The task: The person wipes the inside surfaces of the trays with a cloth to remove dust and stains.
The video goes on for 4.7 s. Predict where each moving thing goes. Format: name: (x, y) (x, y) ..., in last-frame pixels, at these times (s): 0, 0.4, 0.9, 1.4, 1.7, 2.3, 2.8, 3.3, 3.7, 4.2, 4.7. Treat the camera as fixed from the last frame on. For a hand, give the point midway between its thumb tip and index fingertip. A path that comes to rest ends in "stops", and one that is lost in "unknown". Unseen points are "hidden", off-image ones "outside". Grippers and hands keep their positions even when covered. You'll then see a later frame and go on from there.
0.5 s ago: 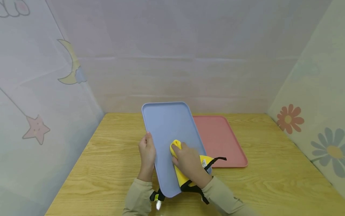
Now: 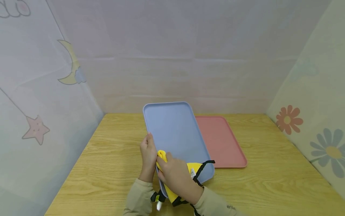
blue plastic tray: (176, 145) (175, 144) (172, 144) (171, 145) (170, 144) (170, 144) (172, 145) (173, 145) (170, 145) stops
yellow cloth with black trim: (176, 177) (178, 176) (194, 169) (208, 166) (207, 166) (192, 170) (177, 181) (181, 180) (199, 174) (208, 175) (200, 179)
right hand: (161, 165) (163, 163) (183, 154) (198, 151) (197, 150) (179, 157) (161, 169) (166, 168) (187, 159) (199, 159) (188, 163)

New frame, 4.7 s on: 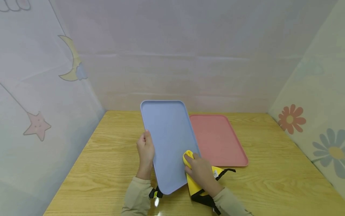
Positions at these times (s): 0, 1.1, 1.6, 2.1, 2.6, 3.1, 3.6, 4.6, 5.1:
yellow cloth with black trim: (201, 178) (180, 185) (194, 179) (209, 177) (208, 180) (196, 185) (179, 191) (183, 194) (186, 195)
right hand: (189, 162) (162, 175) (180, 164) (200, 159) (197, 161) (181, 169) (162, 182) (163, 190) (167, 193)

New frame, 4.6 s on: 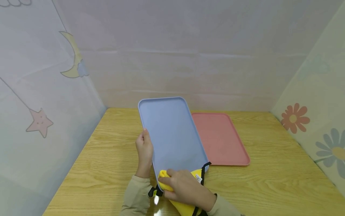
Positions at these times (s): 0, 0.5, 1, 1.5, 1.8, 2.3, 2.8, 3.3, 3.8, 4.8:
yellow cloth with black trim: (184, 193) (187, 194) (188, 194) (191, 193) (194, 192) (197, 192) (200, 191) (204, 190) (214, 187) (218, 183)
right hand: (164, 188) (168, 191) (169, 190) (171, 189) (174, 187) (178, 186) (181, 184) (187, 180) (198, 172) (204, 165)

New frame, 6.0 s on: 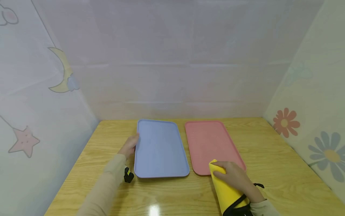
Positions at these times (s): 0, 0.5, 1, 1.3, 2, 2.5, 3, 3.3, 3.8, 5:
pink plastic tray: (212, 146) (212, 146) (212, 146) (212, 146) (212, 146) (212, 146) (212, 146) (212, 146) (213, 146) (202, 151)
yellow cloth with black trim: (229, 190) (228, 191) (227, 191) (227, 191) (230, 193) (228, 192) (227, 191) (227, 191) (227, 192) (223, 173)
left hand: (142, 136) (142, 137) (142, 137) (143, 136) (164, 130) (186, 135) (193, 141) (192, 139) (192, 139) (182, 140)
right hand: (216, 168) (215, 170) (214, 171) (214, 171) (215, 172) (215, 174) (215, 175) (216, 176) (216, 178) (211, 150)

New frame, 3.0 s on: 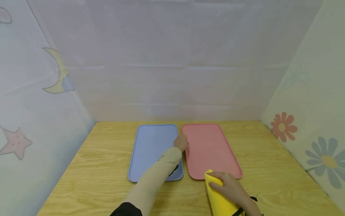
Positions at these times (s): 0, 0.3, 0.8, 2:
pink plastic tray: (209, 149) (209, 149) (209, 149) (195, 157)
yellow cloth with black trim: (223, 196) (223, 196) (223, 198) (218, 178)
left hand: (190, 144) (189, 142) (189, 142) (178, 143)
right hand: (211, 180) (212, 181) (212, 182) (206, 154)

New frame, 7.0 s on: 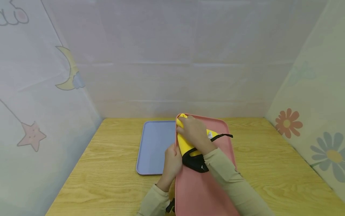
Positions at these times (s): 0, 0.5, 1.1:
pink plastic tray: (206, 163) (204, 162) (197, 160)
yellow cloth with black trim: (193, 143) (199, 143) (213, 144)
left hand: (184, 147) (181, 149) (177, 147)
right hand: (182, 125) (189, 125) (203, 127)

